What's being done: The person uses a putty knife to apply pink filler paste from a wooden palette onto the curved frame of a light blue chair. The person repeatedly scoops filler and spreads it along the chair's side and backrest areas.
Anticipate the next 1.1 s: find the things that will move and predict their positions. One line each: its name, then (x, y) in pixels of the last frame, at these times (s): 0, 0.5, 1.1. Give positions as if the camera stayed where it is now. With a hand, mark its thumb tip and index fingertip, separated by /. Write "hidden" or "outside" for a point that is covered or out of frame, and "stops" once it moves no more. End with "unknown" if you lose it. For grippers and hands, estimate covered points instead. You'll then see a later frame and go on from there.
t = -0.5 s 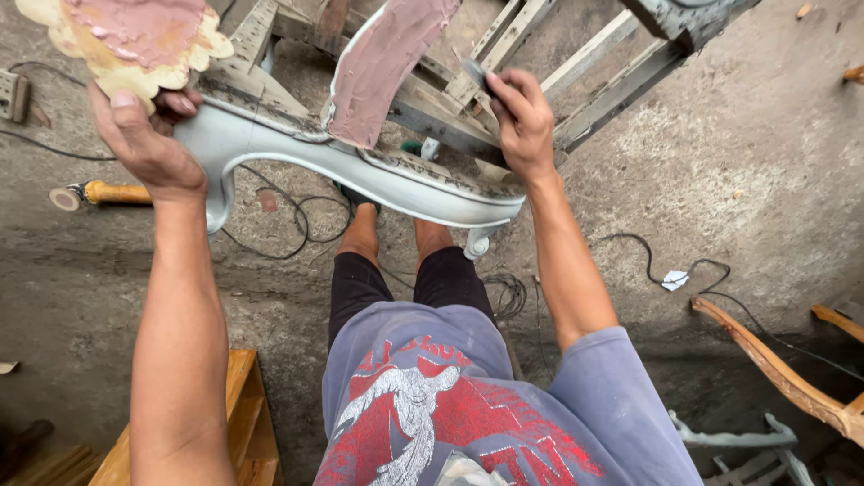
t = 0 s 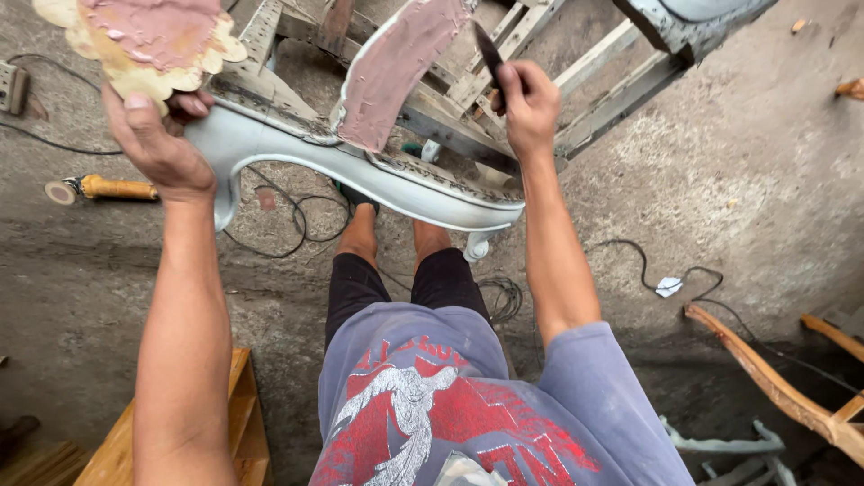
scalloped wooden palette with pink filler: (140, 27) (141, 29) (123, 10)
small putty knife: (490, 55) (496, 35) (578, 189)
left hand: (129, 96)/(152, 70) (132, 96)/(152, 66) (107, 78)/(135, 45)
right hand: (500, 61)/(496, 65) (509, 62)/(509, 49) (576, 203)/(577, 192)

